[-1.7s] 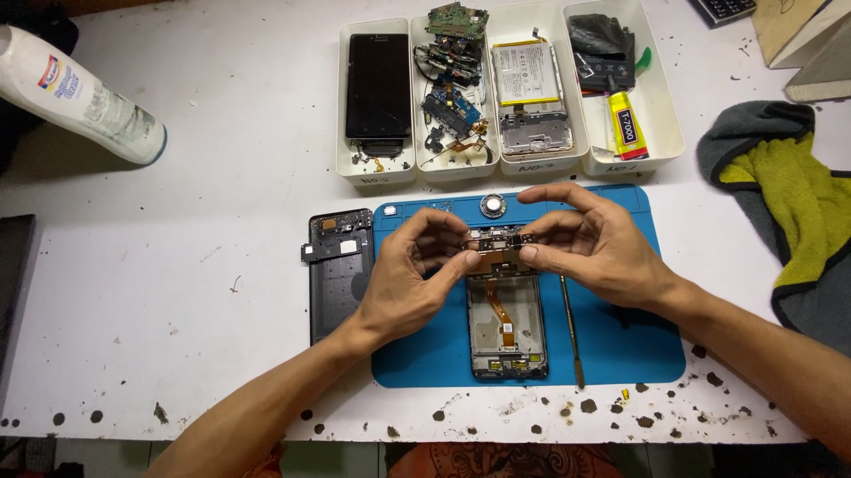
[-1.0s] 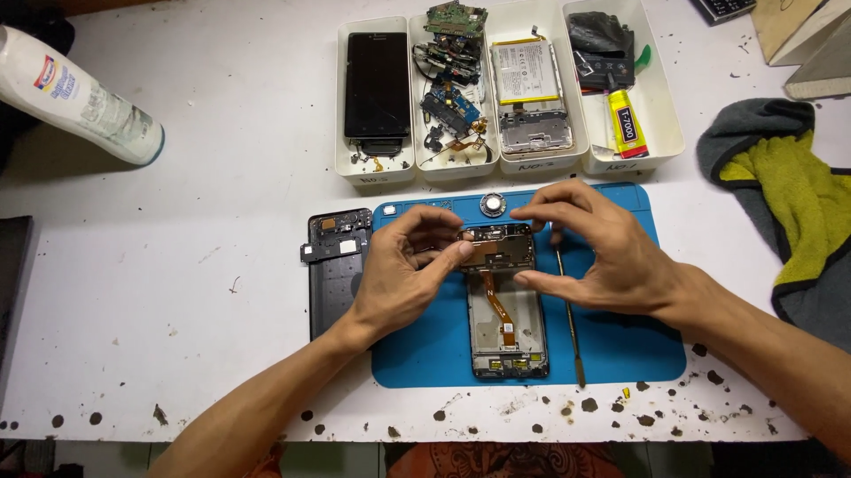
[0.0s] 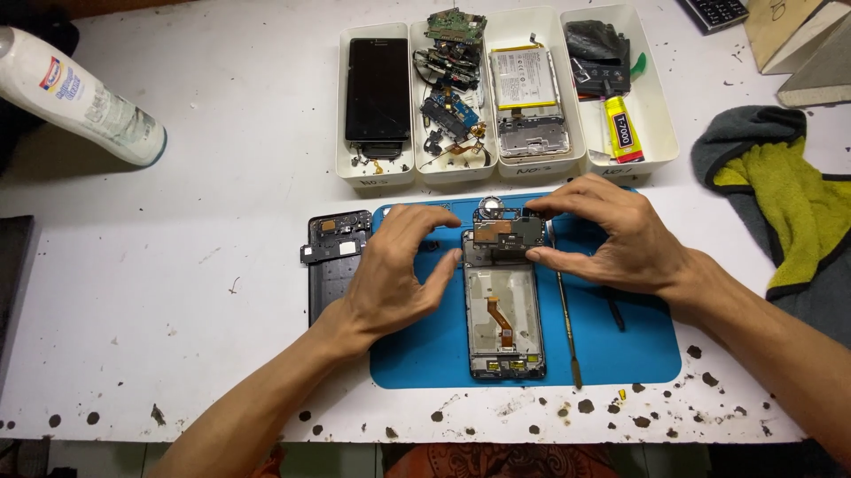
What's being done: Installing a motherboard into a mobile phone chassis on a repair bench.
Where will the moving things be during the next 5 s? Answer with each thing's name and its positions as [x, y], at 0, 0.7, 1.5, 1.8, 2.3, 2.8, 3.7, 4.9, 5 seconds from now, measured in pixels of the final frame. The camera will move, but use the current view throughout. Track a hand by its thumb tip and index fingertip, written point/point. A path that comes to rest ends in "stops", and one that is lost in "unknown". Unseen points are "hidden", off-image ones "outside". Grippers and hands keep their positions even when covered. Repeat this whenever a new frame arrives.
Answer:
left hand: [453, 247]/[463, 221] [464, 259]/[474, 218] [466, 263]/[476, 239] [465, 263]/[473, 246] [465, 263]/[475, 247] [466, 261]/[474, 246] [469, 263]/[478, 249] [483, 279]/[489, 257] [484, 280]/[492, 257]
right hand: [534, 246]/[529, 205] [521, 260]/[516, 219] [519, 263]/[513, 224] [519, 262]/[512, 224] [520, 261]/[515, 222] [518, 261]/[513, 224] [514, 259]/[510, 226] [519, 267]/[516, 250] [520, 267]/[516, 248]

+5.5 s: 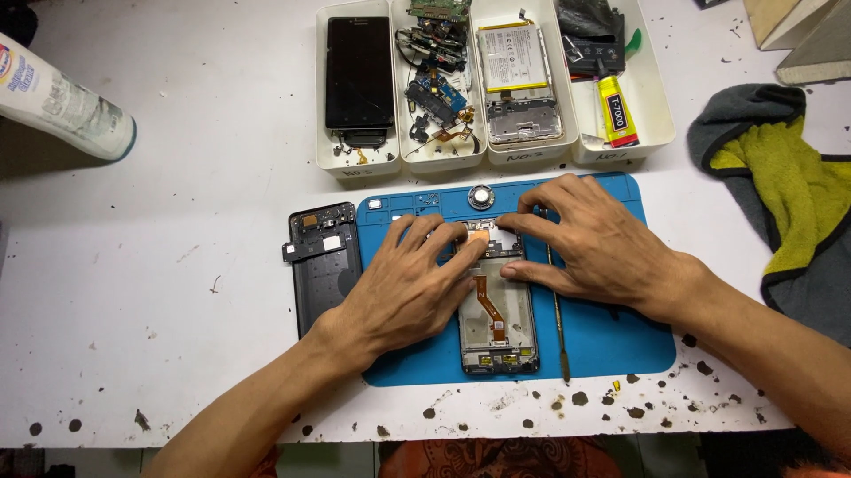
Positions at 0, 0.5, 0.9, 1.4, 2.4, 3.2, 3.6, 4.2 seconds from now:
left hand: [473, 275]/[483, 246] [473, 275]/[480, 246] [452, 270]/[460, 257] [445, 269]/[457, 260] [449, 276]/[471, 255] [478, 283]/[482, 234] [474, 287]/[483, 243] [459, 294]/[467, 254]
right hand: [503, 265]/[504, 222] [512, 267]/[512, 233] [514, 270]/[511, 241] [520, 271]/[518, 255] [515, 281]/[512, 254] [499, 292]/[493, 239] [509, 270]/[500, 234] [516, 278]/[511, 244]

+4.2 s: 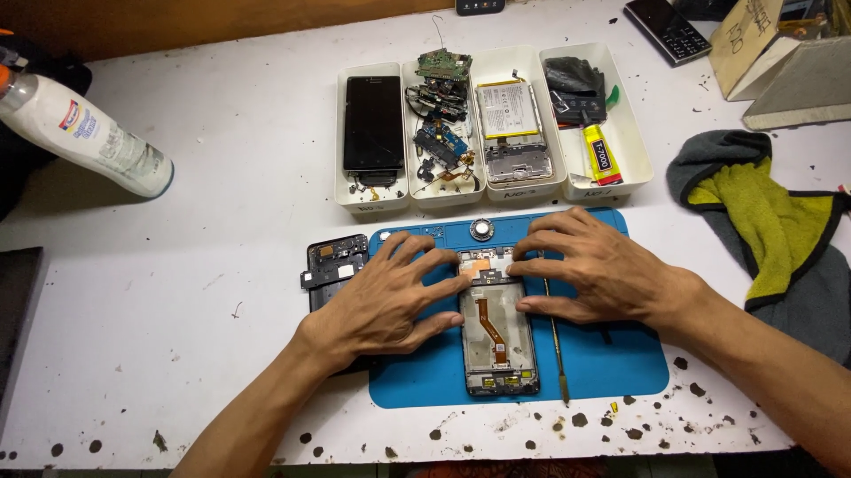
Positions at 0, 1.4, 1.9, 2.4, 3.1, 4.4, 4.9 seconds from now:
left hand: [462, 318]/[469, 281] [480, 314]/[500, 275] [481, 303]/[505, 275] [464, 323]/[478, 289] [465, 323]/[479, 283] [467, 325]/[472, 280] [467, 321]/[472, 281]
right hand: [515, 304]/[509, 273] [534, 266]/[521, 269] [531, 284]/[514, 282] [538, 298]/[515, 276] [535, 294]/[508, 274] [516, 313]/[501, 276] [515, 328]/[500, 281]

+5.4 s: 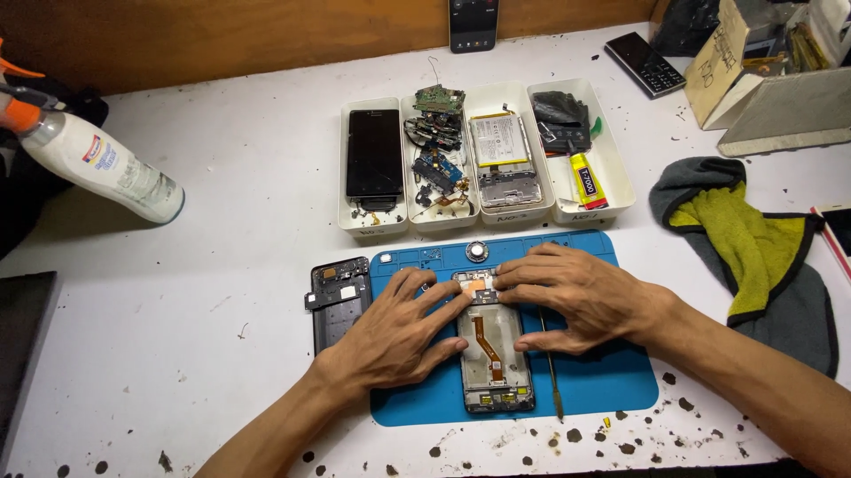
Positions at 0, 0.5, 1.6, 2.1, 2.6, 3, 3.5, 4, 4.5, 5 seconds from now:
left hand: [464, 344]/[468, 302] [469, 344]/[474, 294] [462, 344]/[470, 294] [456, 351]/[462, 299] [460, 342]/[467, 296] [459, 343]/[470, 293] [463, 343]/[474, 292] [425, 320]/[432, 291] [375, 262]/[374, 245] [379, 271]/[379, 256]
right hand: [510, 343]/[500, 304] [518, 346]/[499, 296] [517, 343]/[500, 295] [522, 340]/[500, 292] [524, 344]/[501, 293] [527, 347]/[501, 293] [531, 347]/[507, 292] [535, 341]/[507, 287] [568, 269]/[558, 242] [567, 322]/[555, 298]

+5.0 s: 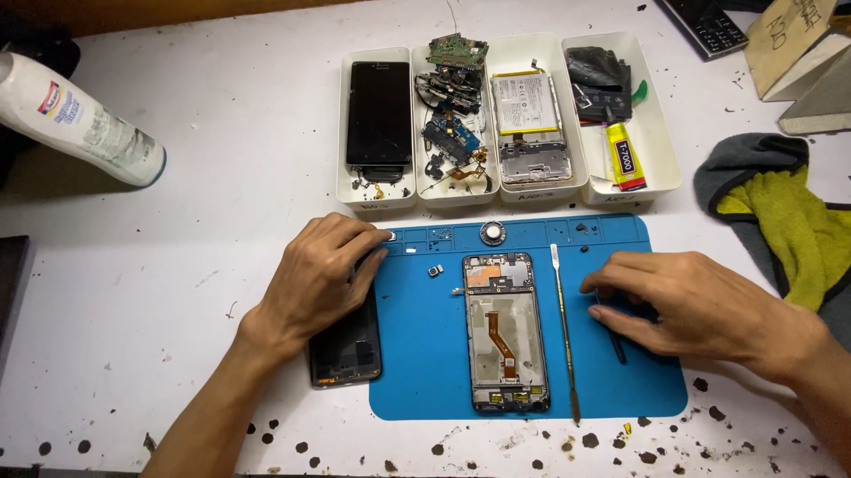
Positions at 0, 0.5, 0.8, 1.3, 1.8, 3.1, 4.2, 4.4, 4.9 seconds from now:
small square camera module: [435, 271] [435, 271] [435, 271] [435, 271] [437, 270] hidden [440, 276] [449, 269] [464, 263]
left hand: [385, 253]/[385, 235] [388, 257]/[390, 240] [390, 256]/[392, 240] [392, 262]/[396, 245] [421, 287]/[435, 267] [428, 292]/[435, 284] [429, 281]/[440, 273] [441, 274]/[452, 267] [457, 265]/[450, 239]
right hand: [596, 320]/[584, 292] [603, 334]/[607, 320] [601, 342]/[612, 333] [615, 329]/[611, 333] [612, 347]/[603, 333] [601, 346]/[602, 334] [587, 338]/[579, 318] [566, 304]/[559, 276] [477, 277]/[475, 264]

